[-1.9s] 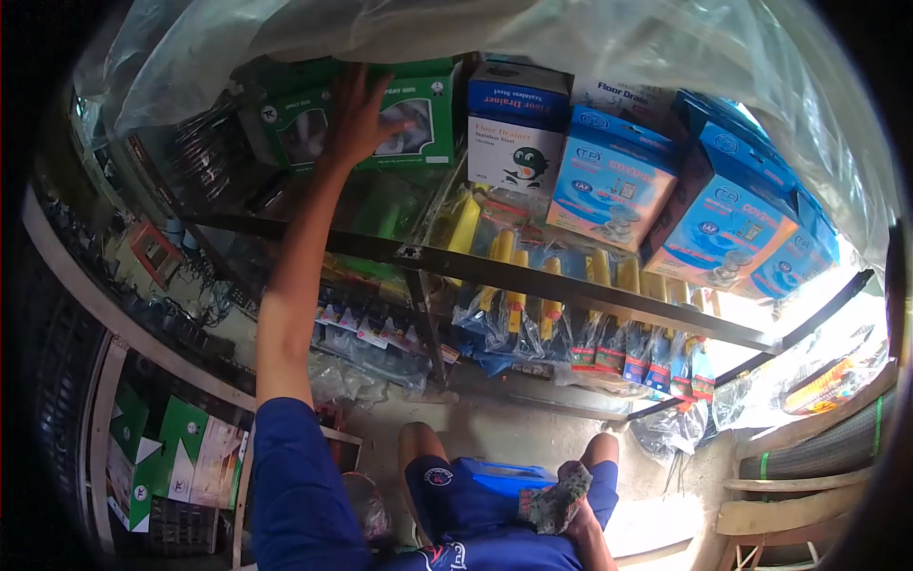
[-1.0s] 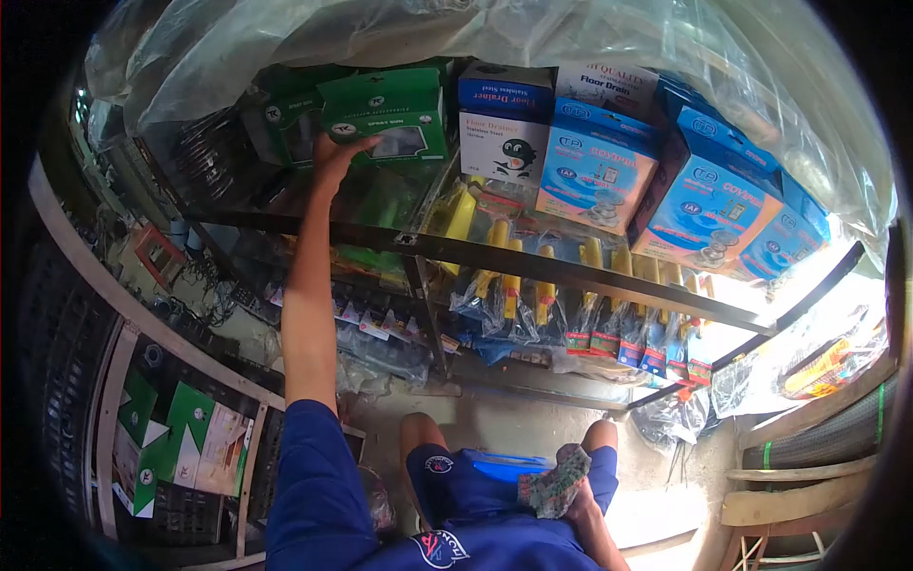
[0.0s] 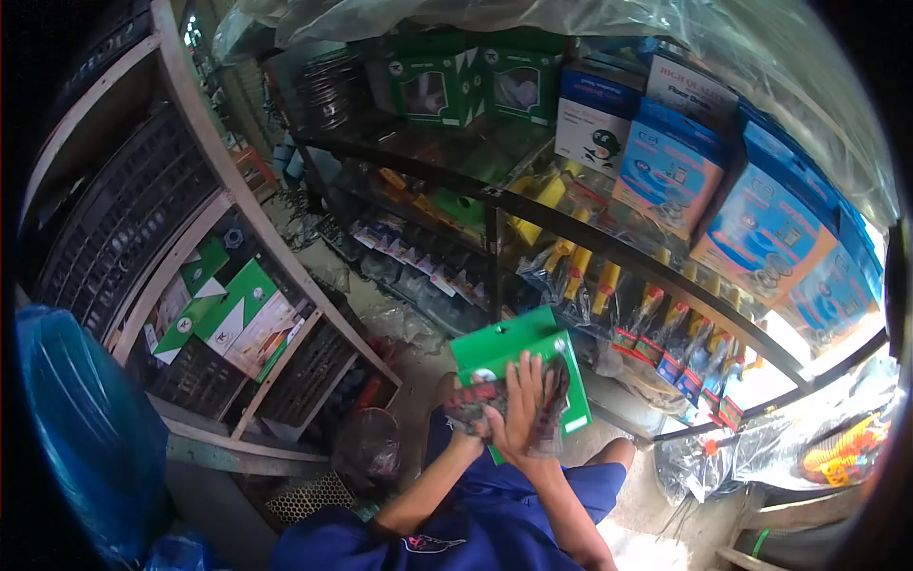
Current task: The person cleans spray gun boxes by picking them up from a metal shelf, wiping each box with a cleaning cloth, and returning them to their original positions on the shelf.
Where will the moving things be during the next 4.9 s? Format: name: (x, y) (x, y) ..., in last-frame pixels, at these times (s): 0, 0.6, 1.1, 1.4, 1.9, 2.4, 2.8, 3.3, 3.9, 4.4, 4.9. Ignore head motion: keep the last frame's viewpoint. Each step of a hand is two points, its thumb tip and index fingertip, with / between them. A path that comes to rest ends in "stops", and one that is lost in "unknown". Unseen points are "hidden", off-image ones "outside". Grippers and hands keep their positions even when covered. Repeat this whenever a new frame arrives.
green spray gun box: (519, 383) (525, 386) (529, 392) (526, 380) (527, 375) (519, 371) (525, 379) (538, 403) (551, 399) (561, 405) (533, 422)
gray and red patterned cleaning cloth: (506, 400) (567, 400) (557, 416) (564, 401) (534, 378) (573, 369) (598, 380) (622, 364) (638, 382) (531, 382) (563, 389)
left hand: (487, 391)/(488, 378) (485, 369)/(490, 362) (482, 365)/(494, 359) (479, 357)/(489, 347) (483, 358)/(489, 348) (471, 359)/(481, 345) (482, 368)/(488, 349) (504, 392)/(506, 362) (526, 418)/(515, 377) (537, 430)/(536, 390) (533, 425)/(527, 389)
right hand: (490, 410)/(513, 367) (548, 400)/(606, 369) (543, 408)/(591, 364) (569, 397)/(602, 393) (530, 401)/(541, 383) (571, 398)/(583, 376) (609, 363)/(599, 358) (615, 391)/(600, 375) (642, 389)/(642, 374) (536, 417)/(540, 399) (568, 405)/(574, 399)

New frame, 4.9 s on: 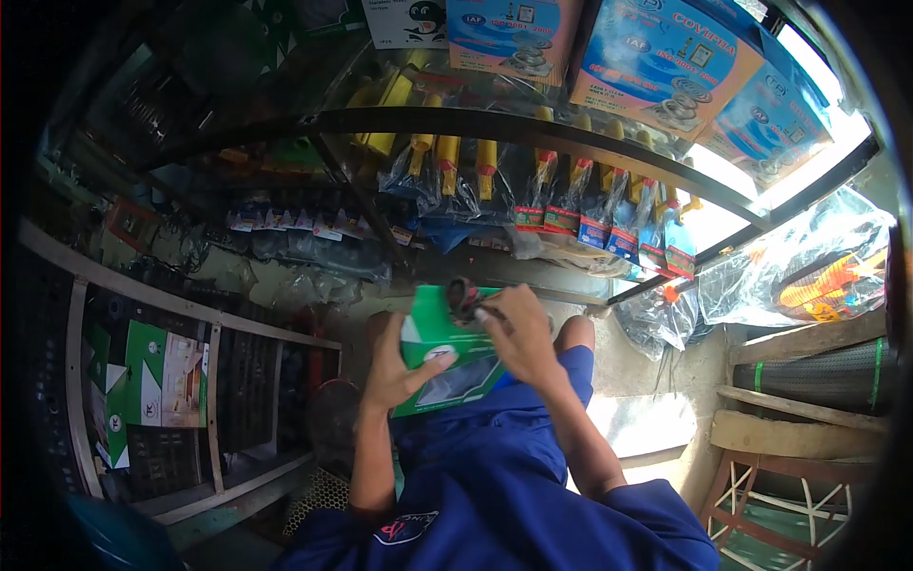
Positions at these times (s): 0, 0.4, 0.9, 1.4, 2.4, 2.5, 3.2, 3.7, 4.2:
green spray gun box: (449, 353) (461, 355) (447, 334) (485, 364) (463, 337) (447, 327) (478, 347) (474, 350) (477, 364)
gray and red patterned cleaning cloth: (468, 303) (469, 298) (529, 301) (547, 276) (551, 308) (524, 333) (515, 373) (514, 336) (482, 348)
left hand: (450, 357)/(429, 318) (451, 350)/(436, 313) (383, 318)/(399, 304) (433, 338)/(444, 323) (404, 333)/(403, 312) (387, 324)/(391, 306) (455, 352)/(434, 318) (438, 338)/(423, 310) (452, 342)/(439, 317)
right hand: (482, 319)/(486, 309) (492, 319)/(493, 306) (523, 329)/(520, 322) (542, 305)/(552, 271) (543, 335)/(531, 313) (535, 354)/(520, 339) (517, 324)/(546, 280) (509, 310)/(523, 279) (483, 321)/(492, 301)

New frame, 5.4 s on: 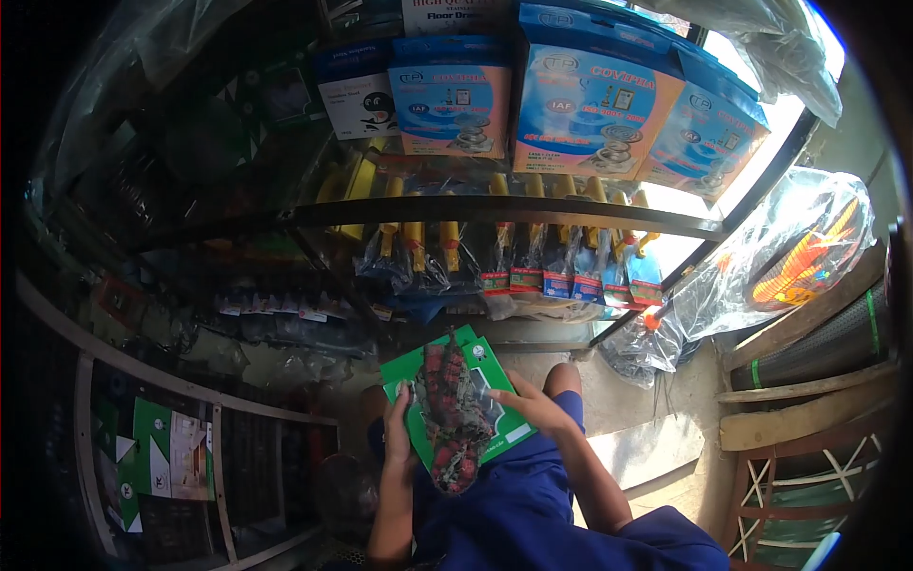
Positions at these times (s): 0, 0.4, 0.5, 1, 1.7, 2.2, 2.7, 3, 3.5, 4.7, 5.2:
green spray gun box: (459, 404) (454, 388) (461, 387) (460, 396) (499, 400) hidden hidden hidden (500, 377) (485, 368) (474, 368)
gray and red patterned cleaning cloth: (454, 414) (460, 395) (445, 383) (421, 414) (451, 356) (482, 359) (512, 388) (485, 343) (482, 379) (437, 409) (418, 395)
left hand: (400, 386)/(417, 377) (495, 441)/(475, 382) (477, 420)/(461, 371) (432, 407)/(440, 385) (478, 383)/(465, 354) (506, 405)/(476, 348) (527, 437)/(517, 382) (497, 378)/(489, 338) (488, 427)/(484, 394) (411, 395)/(430, 389) (384, 379)/(413, 379)
right hand: (491, 396)/(495, 372) (492, 393)/(493, 371) (495, 390)/(495, 369) (496, 382)/(499, 351) (541, 376)/(520, 370) unknown

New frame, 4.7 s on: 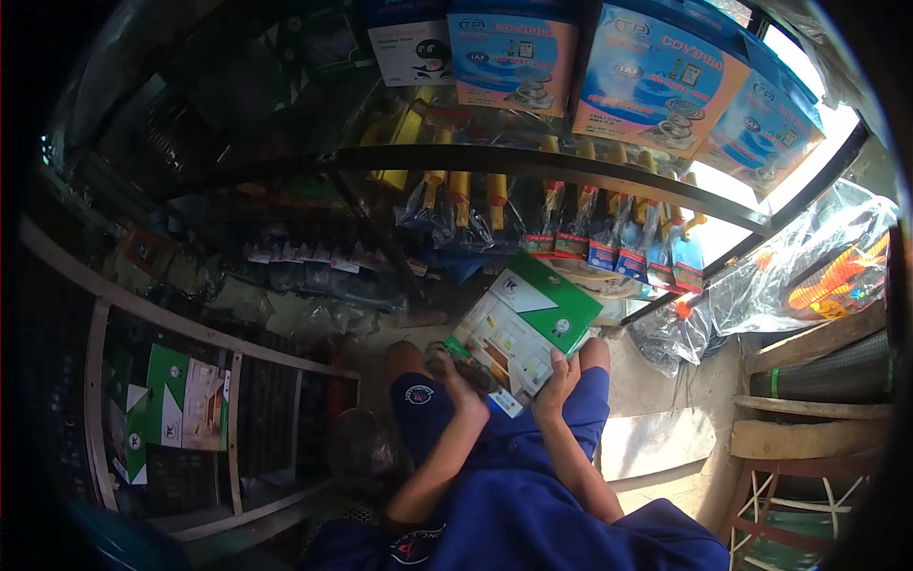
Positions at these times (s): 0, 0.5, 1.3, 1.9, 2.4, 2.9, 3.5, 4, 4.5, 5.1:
green spray gun box: (522, 333) (512, 331) (502, 311) (482, 349) (483, 366) (506, 341) (509, 319) (504, 335) (512, 419) (513, 316)
gray and red patterned cleaning cloth: (465, 371) (449, 354) (449, 359) (507, 328) (516, 348) (445, 361) (474, 385) (442, 361) (468, 403) (417, 368)
left hand: (442, 354)/(461, 350) (416, 335)/(445, 337) (440, 342)/(432, 328) (521, 372)/(517, 329) (536, 396)/(531, 356) (462, 357)/(453, 346) (460, 371)/(482, 357) (432, 342)/(444, 339) (460, 385)/(494, 385) (417, 364)/(425, 350)
right hand: (556, 351)/(554, 340) (538, 361)/(545, 343) (527, 350)/(540, 331) (524, 357)/(520, 340) (541, 363)/(524, 350) (555, 344)/(542, 323) (547, 349)/(550, 329) (540, 375)/(551, 339) (536, 363)/(530, 309) (559, 317)/(564, 288)

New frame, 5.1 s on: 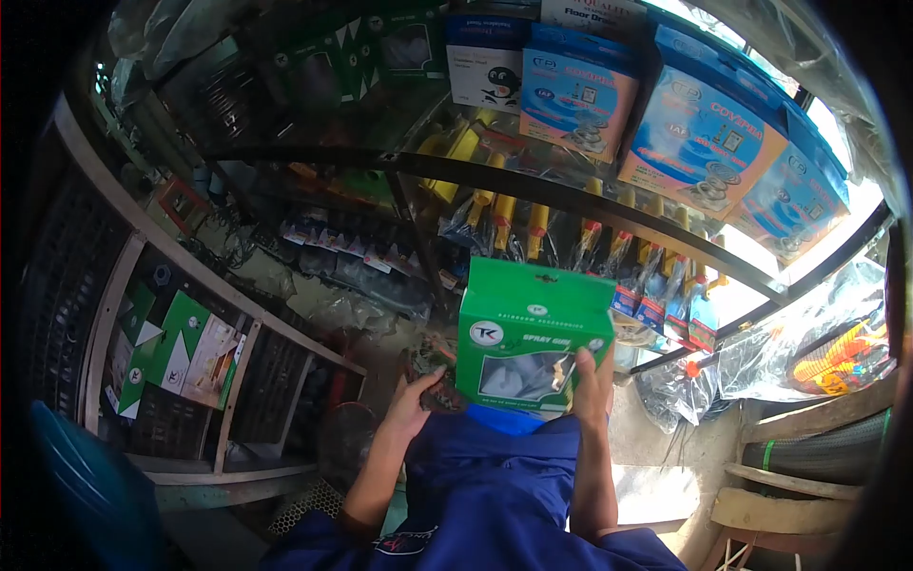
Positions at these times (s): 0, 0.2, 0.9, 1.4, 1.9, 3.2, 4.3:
green spray gun box: (534, 340) (526, 269) (363, 64) (323, 83) (370, 76) (371, 52) (359, 50)
green spray gun box: (197, 351) (197, 351) (197, 351) (197, 351) (197, 351) (197, 351) (203, 372)
gray and red patterned cleaning cloth: (434, 371) (428, 367) (674, 377) (767, 265) (762, 257) stops
left hand: (433, 368)/(444, 356) (431, 362)/(433, 353) (667, 407)/(685, 370) (765, 297)/(783, 274) (515, 383)/(515, 355) (120, 393)/(135, 389) (200, 367)/(169, 369)
right hand: (576, 348)/(585, 323) (596, 280)/(601, 241) (380, 33)/(432, 33) (350, 38)/(403, 36) (377, 46)/(425, 33) (373, 60)/(377, 39) (169, 339)/(149, 326)

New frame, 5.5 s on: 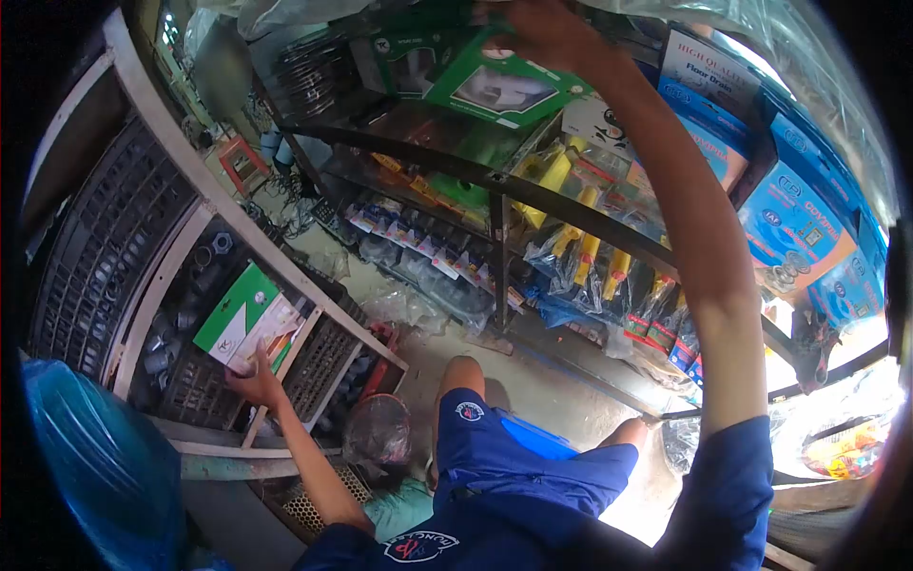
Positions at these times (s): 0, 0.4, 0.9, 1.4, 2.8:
green spray gun box: (502, 83) (490, 77) (507, 71) stops
green spray gun box: (253, 323) (252, 325) (222, 354) (306, 238) (413, 73)
left hand: (255, 344)/(227, 360) (259, 345)/(236, 353) (238, 369)/(216, 372) (318, 277)/(307, 280) (450, 113)/(409, 85)
right hand: (495, 35)/(492, 2) (454, 30)/(435, 1) (479, 52)/(453, 29) (455, 102)/(458, 56) (488, 161)/(509, 151)

